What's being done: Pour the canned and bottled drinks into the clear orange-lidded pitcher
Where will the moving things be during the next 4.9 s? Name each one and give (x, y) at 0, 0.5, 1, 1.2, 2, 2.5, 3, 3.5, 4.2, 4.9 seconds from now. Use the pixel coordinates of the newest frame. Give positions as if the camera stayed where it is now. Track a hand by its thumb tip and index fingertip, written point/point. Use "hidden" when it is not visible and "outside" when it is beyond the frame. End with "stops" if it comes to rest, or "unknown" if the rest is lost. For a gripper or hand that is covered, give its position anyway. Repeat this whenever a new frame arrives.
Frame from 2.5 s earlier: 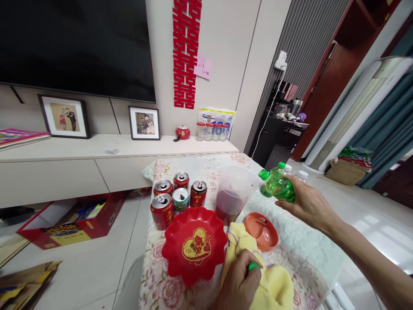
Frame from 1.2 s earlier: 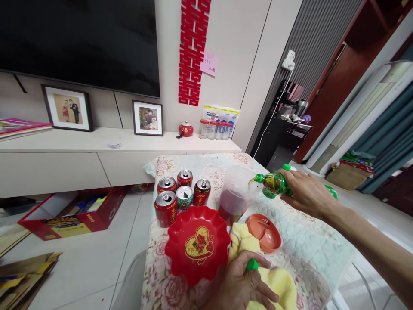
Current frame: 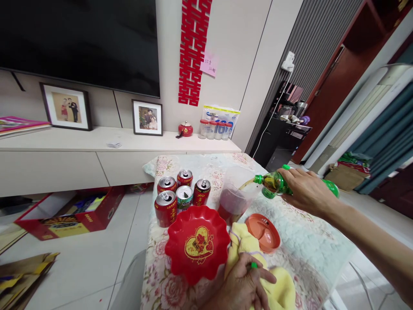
green tea bottle: (294, 185) (294, 184) (294, 182) (294, 181) (296, 172) (292, 165) (284, 171) (287, 262) (284, 301) (264, 292)
green bottle cap: (254, 265) (262, 275) (263, 278) (264, 279) (263, 282) (262, 280) (257, 276) (224, 236) (240, 250) (239, 240)
left hand: (265, 267)/(263, 274) (271, 285)/(267, 277) (272, 295)/(268, 277) (271, 297)/(267, 278) (270, 305)/(268, 278) (270, 302)/(267, 273) (265, 296)/(261, 269) (230, 240)/(224, 227) (245, 250)/(244, 241) (243, 239)/(242, 228)
right hand: (285, 189)/(279, 176) (286, 187)/(280, 177) (287, 185)/(279, 176) (288, 183)/(279, 175) (286, 173)/(273, 169) (276, 167)/(266, 166) (277, 173)/(261, 167) (272, 253)/(262, 213) outside/(245, 268) (252, 305)/(235, 243)

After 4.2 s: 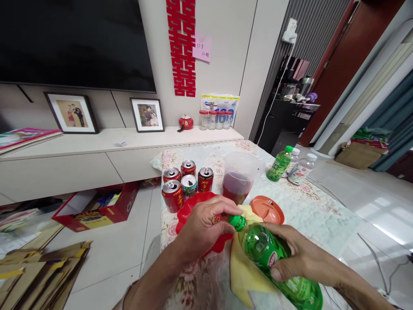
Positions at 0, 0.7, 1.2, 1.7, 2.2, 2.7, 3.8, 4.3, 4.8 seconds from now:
green tea bottle: (279, 263) (261, 256) (249, 244) (211, 142) (212, 146) (205, 159) stops
green bottle cap: (235, 221) (233, 213) (241, 198) (190, 84) (213, 123) (205, 144) stops
green tea bottle: (279, 165) (279, 165) (279, 165) (279, 165) (279, 165) (279, 165) (256, 234) (243, 248) (237, 250)
green bottle cap: (289, 149) (289, 149) (289, 149) (289, 149) (289, 149) (288, 149) (283, 206) (265, 211) (252, 208)
left hand: (243, 223)/(243, 216) (240, 214)/(241, 206) (246, 232)/(234, 197) (216, 141)/(200, 120) (216, 144)/(211, 131) (208, 162)/(204, 152) (262, 249)/(243, 221) (253, 286)/(243, 243) (249, 290)/(241, 244)
right hand: (271, 282)/(246, 240) (252, 268)/(236, 220) (247, 267)/(233, 208) (292, 178)/(288, 171) (285, 147)/(288, 141) (284, 149)/(286, 150) (268, 208)/(274, 212) (250, 212)/(261, 219) (240, 209)/(249, 215)

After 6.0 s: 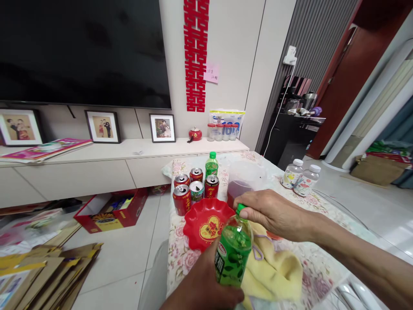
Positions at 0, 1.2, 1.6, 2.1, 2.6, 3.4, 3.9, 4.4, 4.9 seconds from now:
green tea bottle: (232, 254) (225, 244) (209, 198) (210, 170) (208, 167) (208, 165) (208, 164) (208, 162) (209, 160)
green bottle cap: (242, 209) (255, 201) (250, 233) (254, 236) stops
left hand: (242, 300)/(244, 249) (225, 283)/(231, 241) (212, 216)/(209, 194) (203, 184)/(202, 171) (199, 178)/(201, 166) (195, 171)/(202, 161) (194, 169)/(202, 160) (196, 164)/(204, 158) (197, 158)/(206, 154)
right hand: (236, 211)/(243, 221) (255, 200)/(249, 194) (255, 229)/(247, 223) (258, 232)/(249, 228) stops

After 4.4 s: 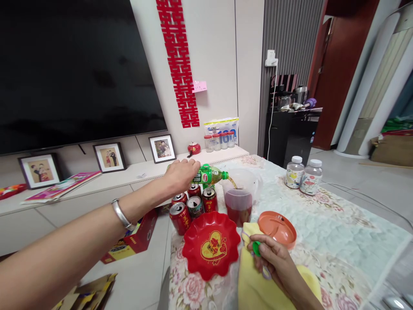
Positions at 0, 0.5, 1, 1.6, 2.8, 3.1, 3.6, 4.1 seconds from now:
green tea bottle: (199, 176) (200, 173) (201, 170) (203, 165) (211, 175) (209, 186) (222, 242) (222, 247)
green bottle cap: (257, 248) (257, 248) (257, 248) (257, 248) (258, 245) (263, 238) (259, 221) (255, 223)
left hand: (187, 179)/(195, 172) (187, 174)/(197, 168) (192, 165)/(199, 165) (203, 159)/(208, 163) (200, 184)/(206, 171) (206, 206)/(204, 183) (215, 267)/(228, 234) (213, 263)/(222, 229)
right hand: (259, 244)/(250, 241) (260, 244)/(251, 241) (260, 244)/(251, 240) (260, 244)/(252, 241) (260, 246)/(253, 238) (262, 242)/(255, 230) (257, 228)/(248, 214) (252, 226)/(246, 223)

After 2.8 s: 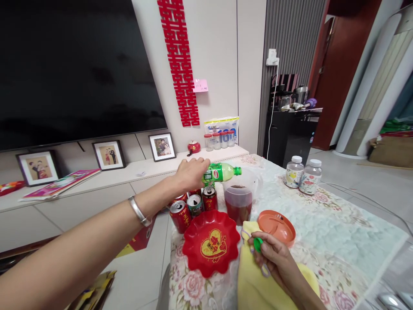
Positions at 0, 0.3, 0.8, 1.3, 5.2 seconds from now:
green tea bottle: (212, 174) (210, 184) (223, 239) (223, 245) (215, 185)
green bottle cap: (257, 244) (262, 236) (258, 220) (254, 222) (215, 167)
clear bottle with red and blue label: (311, 178) (311, 178) (311, 178) (311, 178) (260, 239)
white bottle cap: (316, 163) (316, 163) (316, 163) (316, 163) (270, 205)
left hand: (201, 182)/(206, 170) (206, 205)/(204, 182) (216, 265)/(228, 232) (213, 260)/(222, 228) (265, 287)/(239, 241)
right hand: (260, 245)/(252, 236) (262, 240)/(255, 228) (258, 226)/(249, 212) (253, 225)/(246, 221) (265, 211)/(275, 211)

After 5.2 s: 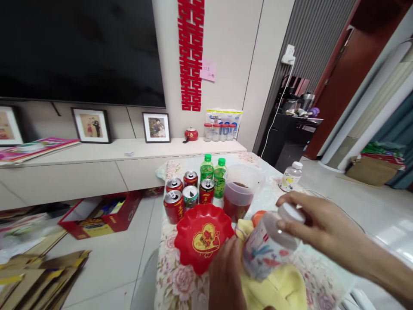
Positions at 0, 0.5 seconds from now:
clear bottle with red and blue label: (270, 247) (239, 264)
white bottle cap: (291, 214) (248, 226)
left hand: (257, 288)/(238, 242) (237, 285)/(226, 237)
right hand: (277, 218)/(284, 218) (238, 225)/(250, 233)

